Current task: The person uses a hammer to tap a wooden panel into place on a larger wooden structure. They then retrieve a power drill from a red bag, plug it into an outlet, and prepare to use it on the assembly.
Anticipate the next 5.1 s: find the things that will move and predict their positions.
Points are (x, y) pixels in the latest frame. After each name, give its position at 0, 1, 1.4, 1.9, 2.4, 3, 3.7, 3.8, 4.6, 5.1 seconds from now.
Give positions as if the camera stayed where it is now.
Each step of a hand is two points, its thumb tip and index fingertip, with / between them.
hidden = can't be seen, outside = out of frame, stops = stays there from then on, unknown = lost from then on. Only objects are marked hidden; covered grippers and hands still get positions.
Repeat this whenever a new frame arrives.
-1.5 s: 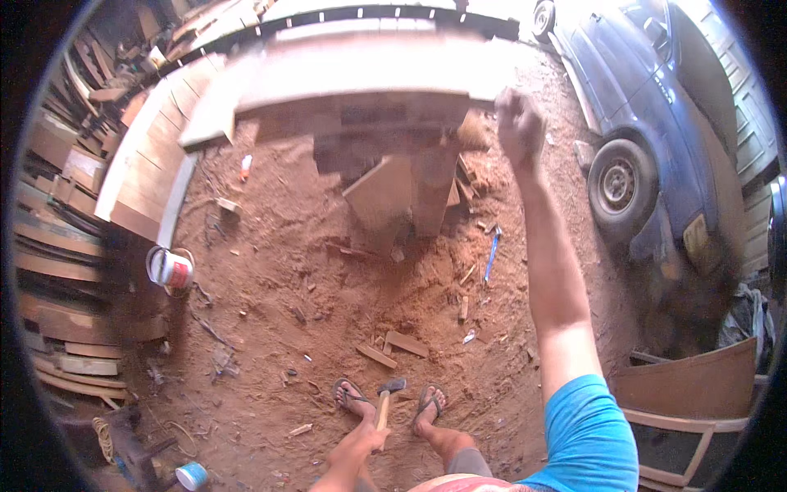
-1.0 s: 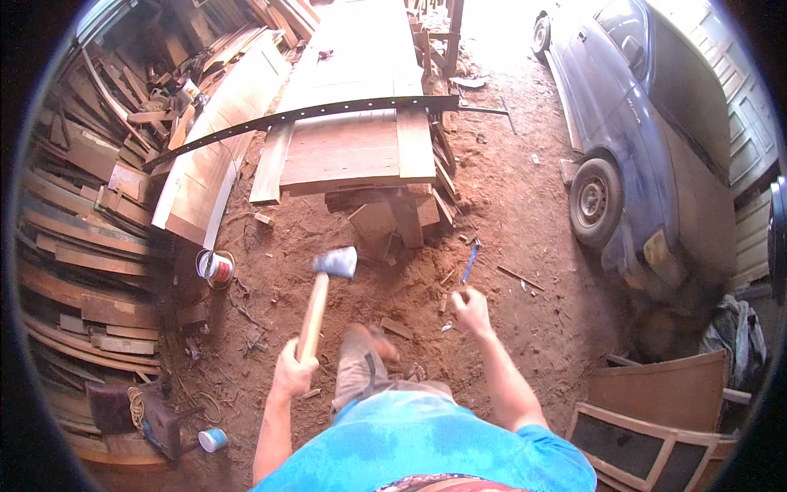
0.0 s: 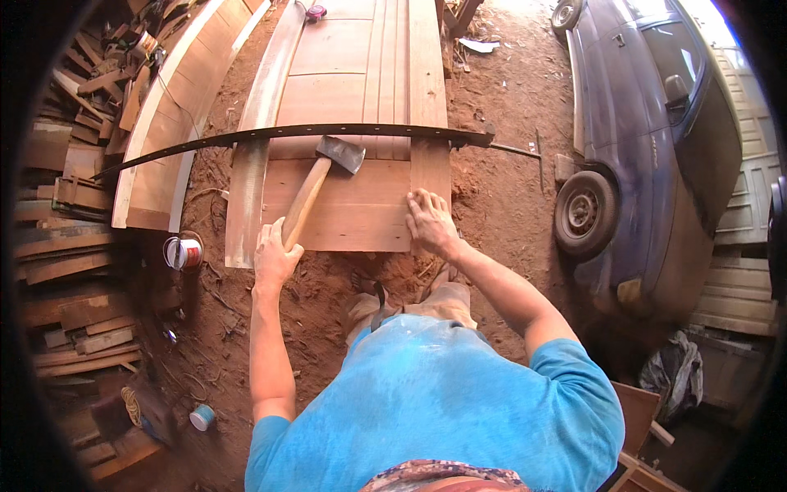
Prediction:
long black metal bar clamp with T-handle: (338, 129) (386, 139) (421, 140) (408, 143) (407, 141) (405, 141) (406, 139) (401, 136) (375, 136) (374, 139)
left hand: (295, 247)/(280, 219) (566, 194)/(562, 180) (575, 187)/(568, 174) (551, 107)/(544, 109) (524, 169)/(537, 177) (534, 158)/(540, 171) (570, 138)/(561, 145) (565, 131)/(555, 139) (512, 159)/(528, 165) (538, 157)/(541, 167)
right hand: (408, 219)/(411, 194) (535, 165)/(529, 152) (523, 168)/(530, 160) (521, 163)/(512, 170) (513, 127)/(512, 124) (516, 141)/(510, 138) (509, 169)/(514, 167) (514, 173)/(513, 173) (510, 112)/(504, 113) (503, 128)/(505, 131)

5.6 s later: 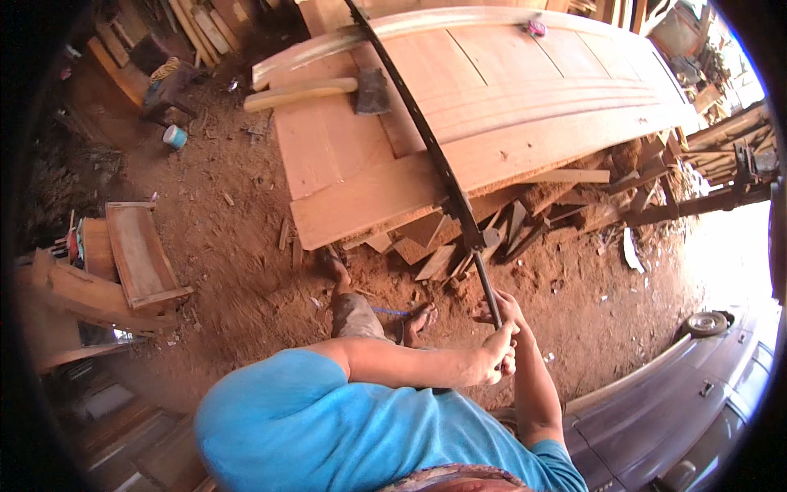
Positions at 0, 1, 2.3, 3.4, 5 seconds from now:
wooden-handled axe used as a hammer: (326, 89) (328, 108) (279, 164) (305, 212) (323, 219)
long black metal bar clamp with T-handle: (429, 138) (388, 50) stops
left hand: (520, 326)/(513, 340) (293, 134)/(297, 106) (306, 67)/(316, 36) (328, 42)/(347, 32) (328, 19)/(342, 19)
right hand: (493, 285)/(486, 295) (354, 67)/(361, 54) (238, 172)/(260, 187) (297, 203)/(298, 209) (313, 210)/(311, 217)

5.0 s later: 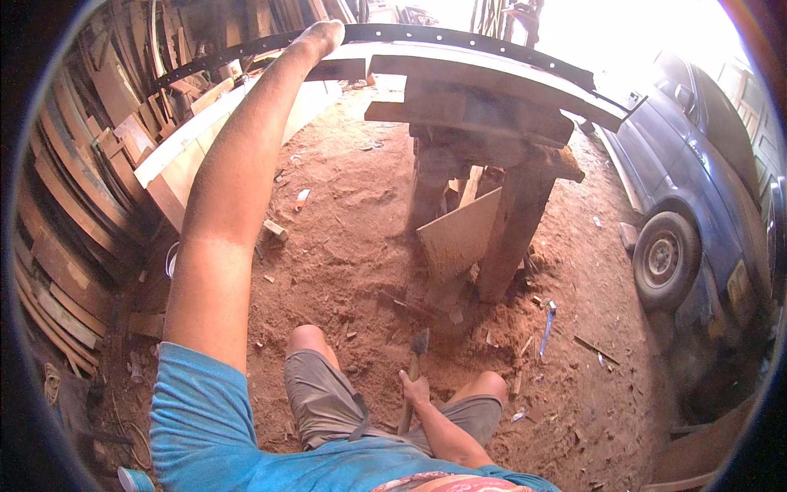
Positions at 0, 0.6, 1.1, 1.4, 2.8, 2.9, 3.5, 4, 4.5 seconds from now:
wooden-handled axe used as a hammer: (414, 367) (407, 371) (441, 363) (508, 369) (275, 162) (200, 179) (280, 82) (45, 206) (291, 80)
left hand: (330, 32)/(328, 42) (368, 46)/(351, 51) (330, 91)/(309, 79) (362, 81)/(335, 60) (365, 65)/(404, 69) stops
right hand: (398, 373)/(404, 384) (392, 373)/(400, 383) (431, 336)/(427, 356) (516, 303)/(501, 325) (329, 108)/(309, 122) (279, 109)/(265, 149) (320, 40)/(305, 64) unknown

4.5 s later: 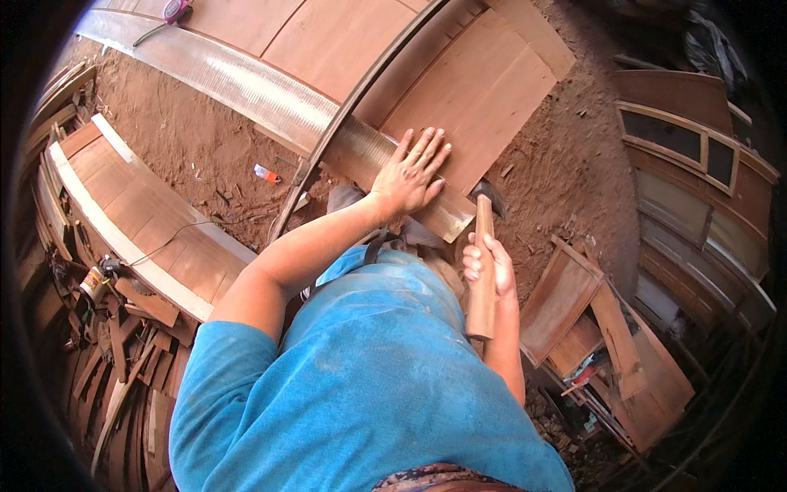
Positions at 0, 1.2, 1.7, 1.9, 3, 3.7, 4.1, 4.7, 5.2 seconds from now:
wooden-handled axe used as a hammer: (483, 248) (566, 172) (574, 148) (548, 131) (519, 106) stops
long black metal bar clamp with T-handle: (370, 76) (370, 76) (370, 76) (370, 76) (370, 76) (370, 76) (370, 76) (370, 76) (408, 16)
left hand: (443, 181)/(448, 145) (497, 60)/(486, 22) (503, 49)/(496, 13) (502, 51)/(500, 19) (421, 171)/(378, 173) (406, 160)/(360, 189) (383, 170)/(349, 203) (589, 21)/(575, 18) outside
right hand: (497, 235)/(482, 237) (561, 165)/(547, 166) (548, 156)/(543, 163) (526, 152)/(535, 153) (517, 126)/(514, 123) (579, 78)/(572, 74) (576, 41)/(570, 40) outside outside

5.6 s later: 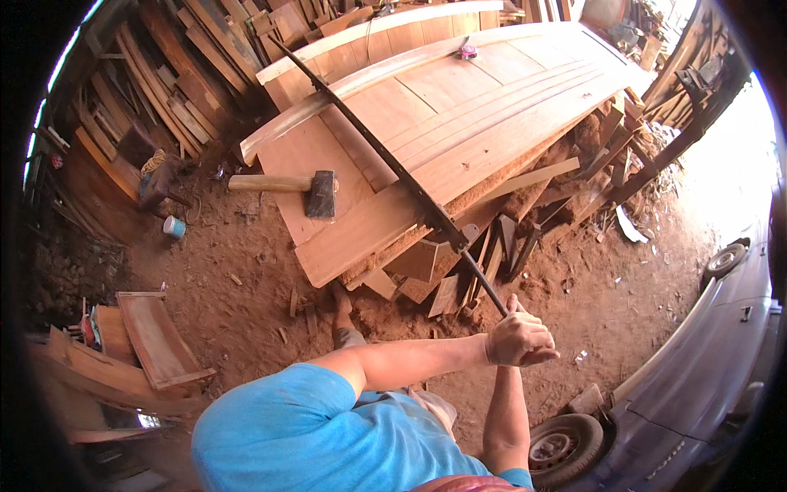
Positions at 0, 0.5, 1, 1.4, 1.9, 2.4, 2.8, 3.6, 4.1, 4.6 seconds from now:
wooden-handled axe used as a hammer: (289, 186) (289, 186) (289, 186) (288, 182) (333, 210) (345, 214) (356, 214) (324, 205) (330, 217) (329, 213)
left hand: (555, 358)/(545, 349) (587, 314)/(572, 316) (583, 289)/(573, 274) (297, 191)/(290, 169) (304, 225)/(306, 213) (270, 154)/(284, 166) (274, 156)/(283, 169) (266, 154)/(278, 164) (271, 132)/(271, 140) (332, 145)/(344, 137)
right hand: (499, 315)/(503, 310) (490, 317)/(487, 315) (493, 320)/(486, 320) (424, 335)/(416, 339) (327, 207)/(326, 220) (342, 193)/(347, 203) (341, 200)/(351, 208) (306, 205)/(329, 208) (379, 233)/(387, 249) (309, 196)/(330, 202)

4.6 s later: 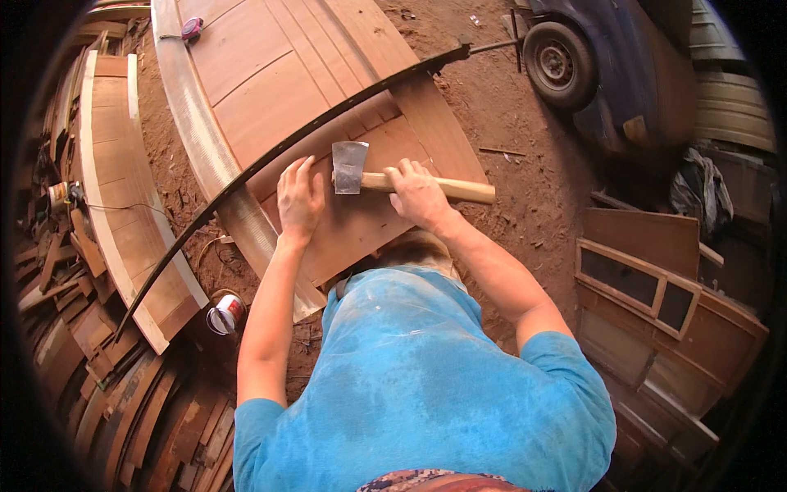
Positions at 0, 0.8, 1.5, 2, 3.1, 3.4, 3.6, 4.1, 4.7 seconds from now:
wooden-handled axe used as a hammer: (396, 183) (455, 264) (432, 275) (446, 274) (507, 247) (465, 218) (454, 214) (449, 212) (392, 226)
left hand: (319, 177)/(311, 160) (413, 157)/(417, 129) unknown
right hand: (385, 202)/(394, 176) (462, 223)/(457, 232) (434, 236)/(431, 243) (445, 233)/(443, 244) (489, 240)/(494, 244) (462, 233)/(466, 214) (452, 228)/(455, 212) (439, 227)/(449, 215) (392, 245)/(402, 235)

